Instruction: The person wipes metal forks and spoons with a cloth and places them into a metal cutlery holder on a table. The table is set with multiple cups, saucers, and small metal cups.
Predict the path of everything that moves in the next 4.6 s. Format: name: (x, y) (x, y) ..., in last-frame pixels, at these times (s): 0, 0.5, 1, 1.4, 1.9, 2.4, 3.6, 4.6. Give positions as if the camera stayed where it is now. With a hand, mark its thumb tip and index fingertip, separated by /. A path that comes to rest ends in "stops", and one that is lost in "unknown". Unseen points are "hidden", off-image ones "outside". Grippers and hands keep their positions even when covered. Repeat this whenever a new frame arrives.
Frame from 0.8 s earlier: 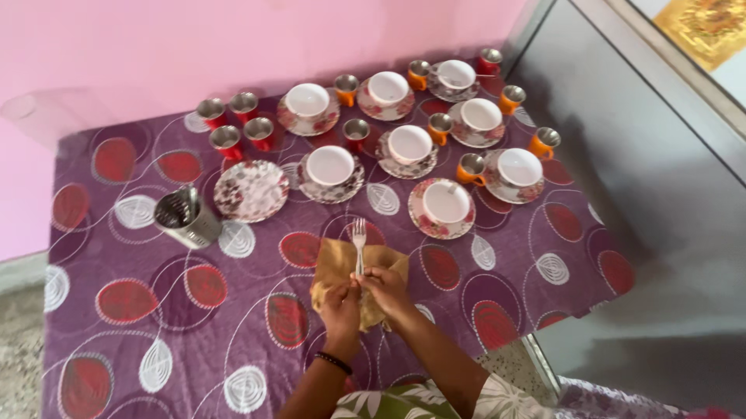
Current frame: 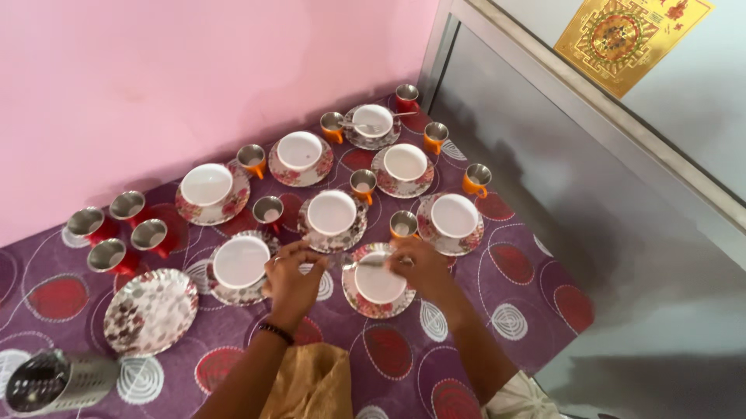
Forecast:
metal fork: (364, 263) (423, 152) (425, 150) (412, 157) (410, 162) (417, 152) stops
left hand: (325, 262)/(319, 261) (386, 168)/(378, 169) (387, 182)/(356, 153) (388, 184)/(363, 156) (386, 187)/(361, 156) (386, 191)/(361, 147) (252, 325)/(177, 275) (136, 377)/(39, 362)
right hand: (389, 266)/(390, 262) (451, 141)/(451, 139) (437, 139)/(442, 142) (429, 145)/(434, 146) (423, 148)/(431, 150) (402, 154)/(430, 126) (292, 257)/(316, 209) (90, 369)/(94, 313)

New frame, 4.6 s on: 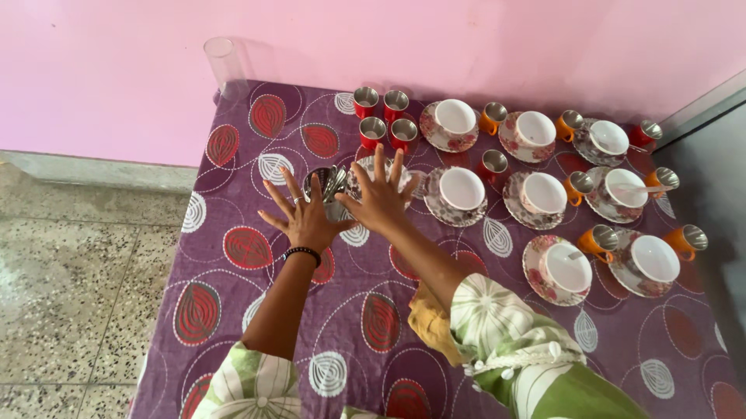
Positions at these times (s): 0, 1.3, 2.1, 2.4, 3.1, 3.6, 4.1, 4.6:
yellow-tan cloth: (434, 320) (434, 320) (462, 314) (448, 323) (451, 320) (453, 313) (456, 299) (454, 341)
metal spoon: hidden (381, 208) (377, 293) (380, 289) (423, 304) (441, 314) hidden hidden
left hand: (359, 227)/(312, 176) (376, 220)/(371, 215) (389, 291)/(379, 300) (388, 283)/(386, 288) (428, 308)/(433, 307) (437, 320)/(436, 317) (439, 304)/(442, 302) (438, 288)/(437, 282)
right hand: (337, 201)/(354, 166) (389, 195)/(394, 196) (421, 327)/(430, 310) (458, 296)/(457, 290) (465, 288)/(467, 278) (470, 289)/(471, 276) (481, 288)/(456, 278) (445, 310)/(434, 302)

